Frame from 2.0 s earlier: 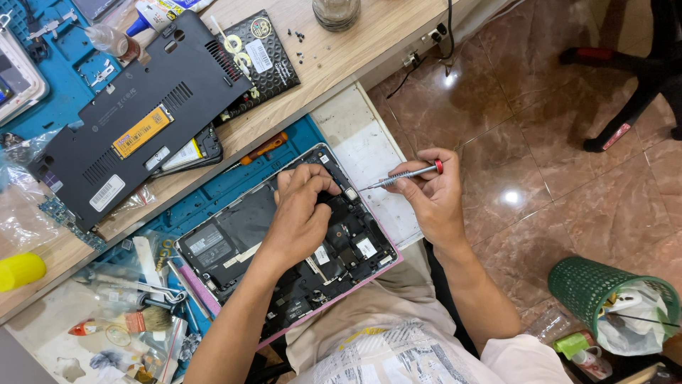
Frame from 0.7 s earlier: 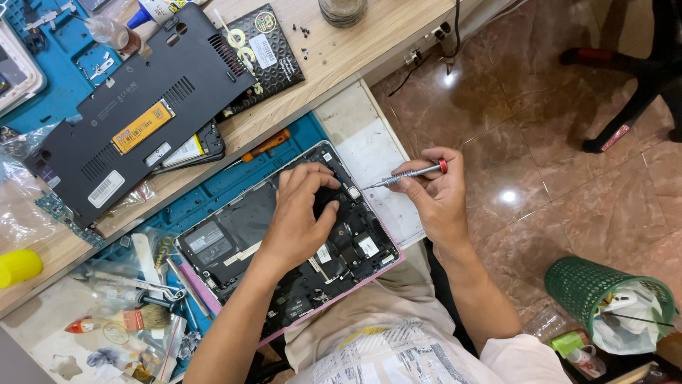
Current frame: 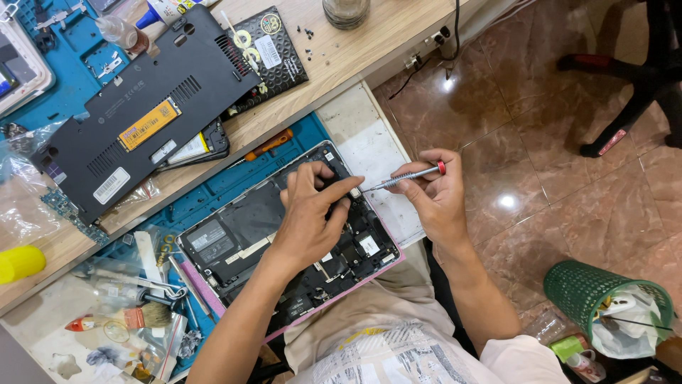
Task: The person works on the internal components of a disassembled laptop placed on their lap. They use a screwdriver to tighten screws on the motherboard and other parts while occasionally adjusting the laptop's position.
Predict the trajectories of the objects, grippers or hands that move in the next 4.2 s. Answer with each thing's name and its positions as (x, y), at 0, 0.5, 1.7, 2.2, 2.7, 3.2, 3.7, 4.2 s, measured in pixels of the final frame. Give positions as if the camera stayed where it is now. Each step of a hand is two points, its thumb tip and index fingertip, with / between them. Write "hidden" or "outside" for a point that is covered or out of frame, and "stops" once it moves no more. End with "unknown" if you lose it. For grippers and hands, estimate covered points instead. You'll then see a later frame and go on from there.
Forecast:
silver precision screwdriver with red cap: (407, 177) (413, 175) (414, 178) (378, 215) (401, 204) (435, 212) (414, 205) (412, 203)
left hand: (343, 202)/(359, 183) (342, 197)/(358, 191) (340, 203)/(340, 199) (336, 201)/(339, 200) (336, 203)/(340, 176) (337, 206)/(353, 188) stops
right hand: (403, 180)/(426, 154) (412, 175)/(438, 151) (409, 180)/(436, 150) (376, 214)/(362, 206) (392, 200)/(381, 193) (437, 208)/(430, 199) (417, 203)/(411, 195) (416, 200)/(411, 193)

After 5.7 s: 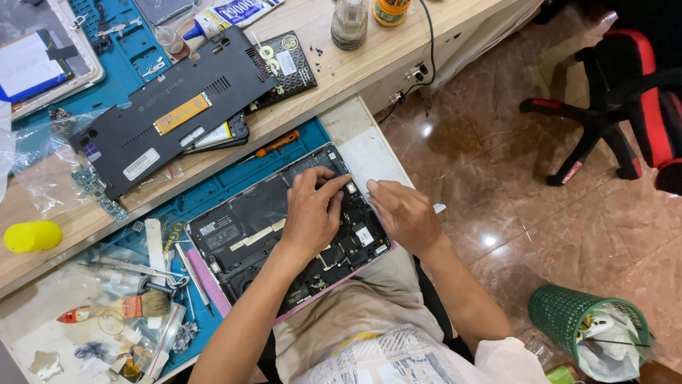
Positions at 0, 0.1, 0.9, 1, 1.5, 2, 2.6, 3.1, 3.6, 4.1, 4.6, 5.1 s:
silver precision screwdriver with red cap: hidden hidden (418, 175) (422, 175) (432, 173) (435, 175) (432, 174) (431, 175) (429, 175) (426, 177) (389, 193) (386, 194)
left hand: (338, 194)/(348, 179) (338, 194)/(348, 179) (372, 200)/(366, 194) (368, 196)/(366, 190) (369, 189)/(369, 189) (347, 185)/(341, 184) (363, 194)/(354, 195) (355, 194)/(352, 192) (352, 206)/(354, 197) (352, 209)/(355, 194) (347, 212)/(355, 194) (340, 217)/(352, 196)
right hand: (369, 198)/(365, 181) (370, 198)/(365, 180) (408, 181)/(455, 154) (413, 180)/(463, 155) (421, 177)/(474, 153) (426, 177)/(480, 156) (424, 178)/(476, 156) (423, 179)/(472, 155) (422, 179)/(472, 155) (417, 181)/(468, 155) (379, 198)/(410, 165) (377, 200)/(403, 169)

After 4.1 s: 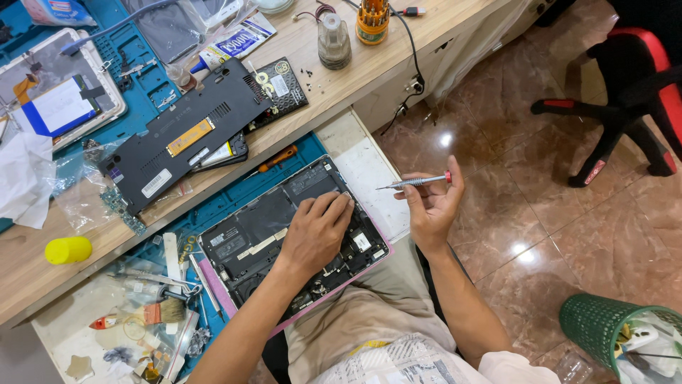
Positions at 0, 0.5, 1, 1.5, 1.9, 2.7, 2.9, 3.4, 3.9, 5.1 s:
silver precision screwdriver with red cap: (417, 182) (379, 198) (376, 200) (373, 200) (351, 203) (355, 199) (358, 199) (353, 199) (357, 201) (360, 195)
left hand: (348, 216)/(350, 202) (343, 219)/(350, 202) (336, 224)/(347, 204) (344, 217)/(348, 203) (339, 219)/(346, 204) (235, 279)/(237, 261) (228, 290)/(230, 274) (231, 326)/(220, 308) (233, 328)/(229, 306) (209, 348)/(206, 319)
right hand: (409, 186)/(456, 158) (371, 204)/(396, 171) (369, 206)/(389, 175) (368, 205)/(383, 178) (352, 208)/(340, 190) (367, 200)/(357, 180) (363, 202)/(362, 178) (347, 200)/(353, 186) (360, 200)/(356, 188) (350, 196)/(357, 174)

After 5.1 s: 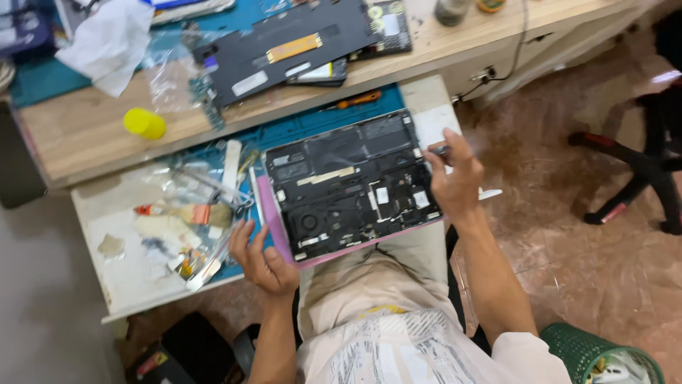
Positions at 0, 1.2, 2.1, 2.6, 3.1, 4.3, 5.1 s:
silver precision screwdriver with red cap: (440, 151) (454, 43) (368, 126) (282, 183) (266, 183) (262, 175) (259, 177)
left hand: (270, 251)/(267, 227) (272, 247)/(274, 226) (254, 257)/(266, 229) (257, 256)/(266, 230) (262, 256)/(271, 228) (265, 252)/(275, 228) (263, 247)/(273, 226)
right hand: (428, 151)/(448, 129) (451, 49)/(445, 30) (352, 137)/(352, 131) (285, 186)/(280, 185) (273, 183)/(270, 184) (278, 186)/(276, 181) (276, 182)/(277, 178)

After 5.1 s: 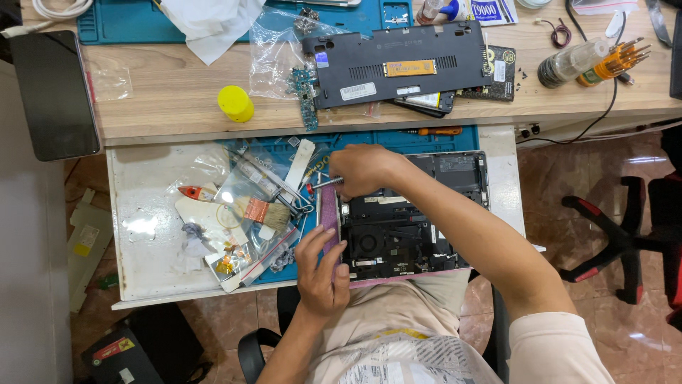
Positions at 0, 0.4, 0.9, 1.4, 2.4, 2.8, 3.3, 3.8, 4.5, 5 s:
silver precision screwdriver with red cap: (326, 183) (328, 173) (339, 167) (355, 161) (410, 190) (413, 189) (414, 187) (415, 180) (389, 187) (374, 194)
left hand: (339, 265)/(347, 243) (346, 258)/(348, 240) (341, 222)/(339, 204) (335, 216)/(346, 197) (338, 206)/(347, 199) (340, 201)/(347, 199) (348, 198)/(347, 198) (338, 198)/(351, 195) (342, 209)/(349, 202) (335, 206)/(348, 201)
right hand: (343, 193)/(344, 190) (342, 196)/(347, 188) (346, 198)/(350, 187) (353, 173)/(349, 173) (404, 199)/(399, 199) (407, 196)/(403, 197) (408, 195)/(404, 197) (418, 183)/(406, 183) (374, 195)/(376, 182) (365, 196)/(371, 188)

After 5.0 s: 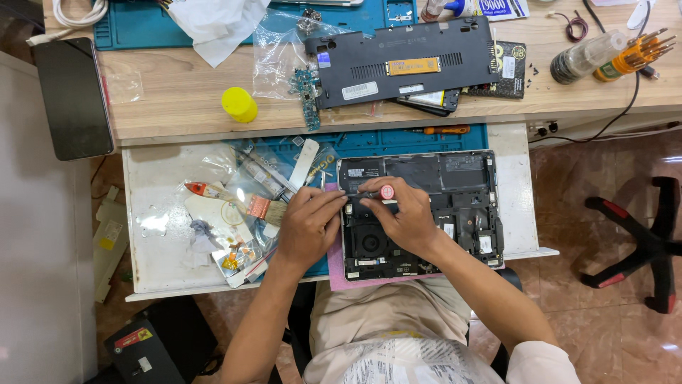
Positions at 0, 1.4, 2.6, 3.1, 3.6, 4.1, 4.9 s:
left hand: (337, 205)/(349, 200) (339, 207)/(348, 204) (339, 207)/(346, 209) (338, 208)/(351, 201) (340, 208)/(351, 204) (341, 209)/(350, 205) (291, 300)/(301, 286)
right hand: (365, 195)/(371, 187) (354, 198)/(358, 189) (348, 193)/(354, 181) (347, 199)/(367, 188) (360, 203)/(359, 182) (357, 200)/(358, 187) (321, 267)/(322, 266)

